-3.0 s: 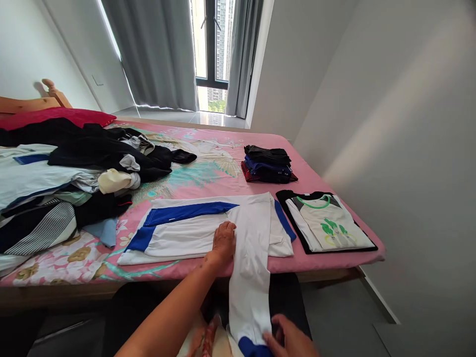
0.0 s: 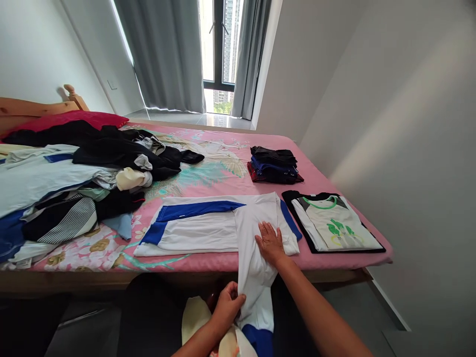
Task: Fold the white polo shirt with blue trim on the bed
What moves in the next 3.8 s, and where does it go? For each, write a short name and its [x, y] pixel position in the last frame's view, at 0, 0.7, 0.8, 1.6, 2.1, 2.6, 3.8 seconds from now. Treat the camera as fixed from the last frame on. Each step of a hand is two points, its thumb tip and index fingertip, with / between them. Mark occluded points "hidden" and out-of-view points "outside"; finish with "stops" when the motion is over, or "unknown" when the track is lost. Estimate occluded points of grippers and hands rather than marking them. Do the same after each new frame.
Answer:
left hand: [248, 291]/[242, 294] [237, 280]/[236, 277] [238, 271]/[241, 266] [242, 261]/[246, 244] [242, 261]/[246, 244] [241, 324]/[244, 306] [239, 325]/[240, 315]
right hand: [257, 236]/[259, 224] [266, 245]/[263, 232] [267, 247]/[265, 235] [262, 271]/[260, 252] [260, 238]/[260, 226] [260, 239]/[265, 227] [260, 240]/[265, 228]

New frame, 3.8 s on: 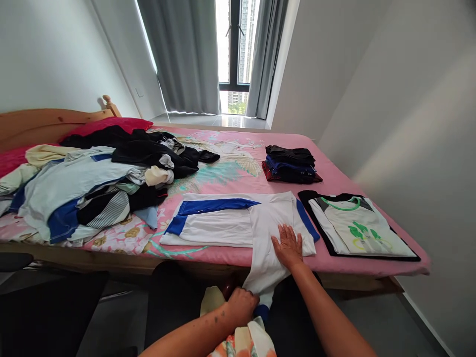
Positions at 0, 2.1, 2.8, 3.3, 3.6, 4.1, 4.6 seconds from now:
white polo shirt with blue trim: [244, 224] [234, 221] [236, 219] [234, 222] [237, 223] [237, 219] [233, 220]
left hand: [253, 316]/[254, 307] [197, 195]/[195, 198] [192, 198]/[190, 203] [188, 203]/[187, 205] [183, 208]/[183, 204] [223, 217]/[230, 213] [249, 224]/[252, 223]
right hand: [275, 237]/[279, 226] [282, 212]/[279, 208] [278, 198]/[277, 199] [273, 195]/[272, 194] [263, 204]/[261, 201] [256, 203]/[251, 200] [283, 201]/[280, 197]

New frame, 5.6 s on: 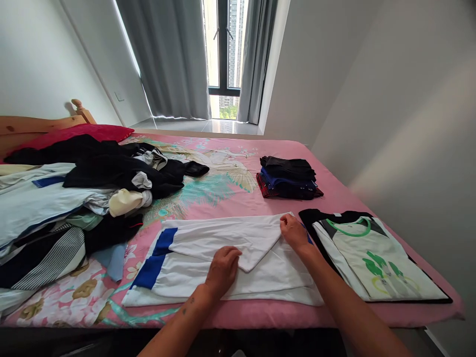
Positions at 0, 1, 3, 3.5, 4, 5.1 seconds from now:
white polo shirt with blue trim: [227, 259] [234, 265] [232, 262] [242, 264] [253, 267] [240, 262]
left hand: [235, 258]/[243, 253] [149, 251]/[157, 242] unknown
right hand: [281, 223]/[279, 221] [179, 259]/[181, 243] [163, 237]/[169, 232] [233, 299]/[226, 293] unknown

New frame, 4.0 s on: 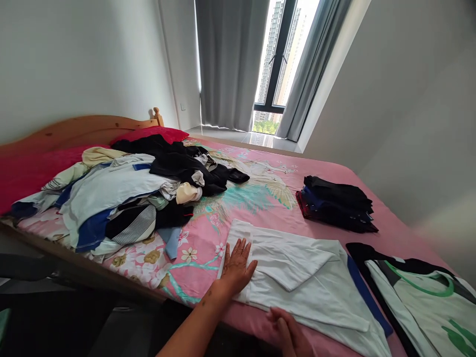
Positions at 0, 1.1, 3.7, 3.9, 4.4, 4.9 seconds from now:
white polo shirt with blue trim: [301, 281] [286, 271] [342, 275] [343, 275] [345, 279] [348, 278]
left hand: [255, 263]/[251, 245] [247, 282]/[244, 255] [354, 279]/[344, 258] [361, 286]/[348, 262] [335, 312]/[356, 305] [352, 324]/[363, 315]

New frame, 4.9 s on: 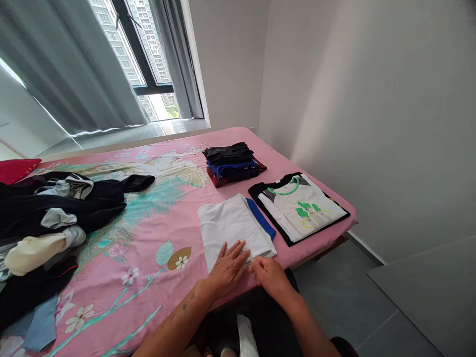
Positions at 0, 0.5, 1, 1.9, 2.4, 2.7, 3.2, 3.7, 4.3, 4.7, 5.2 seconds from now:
white polo shirt with blue trim: [235, 233] [231, 234] [230, 239] [231, 244] [206, 229] [162, 203] [177, 246] [174, 277] [181, 275] [179, 276] [176, 296]
left hand: [243, 266]/[250, 252] [238, 267]/[237, 246] [227, 265]/[224, 242] [212, 270]/[209, 260] unknown
right hand: [252, 260]/[251, 275] [239, 234]/[240, 222] [217, 227]/[214, 218] [208, 223]/[201, 216] [196, 196]/[195, 194] [196, 193]/[194, 189] [219, 246]/[213, 246] [219, 274]/[209, 266] [231, 287]/[215, 275] [228, 281]/[213, 273] [209, 304]/[200, 282]

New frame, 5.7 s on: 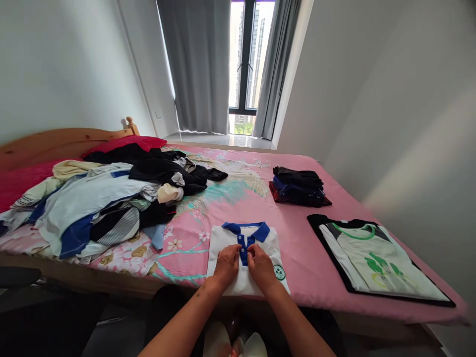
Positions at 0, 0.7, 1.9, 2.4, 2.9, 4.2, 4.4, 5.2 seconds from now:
white polo shirt with blue trim: [246, 260] [244, 259] hidden hidden [242, 245] [246, 261] stops

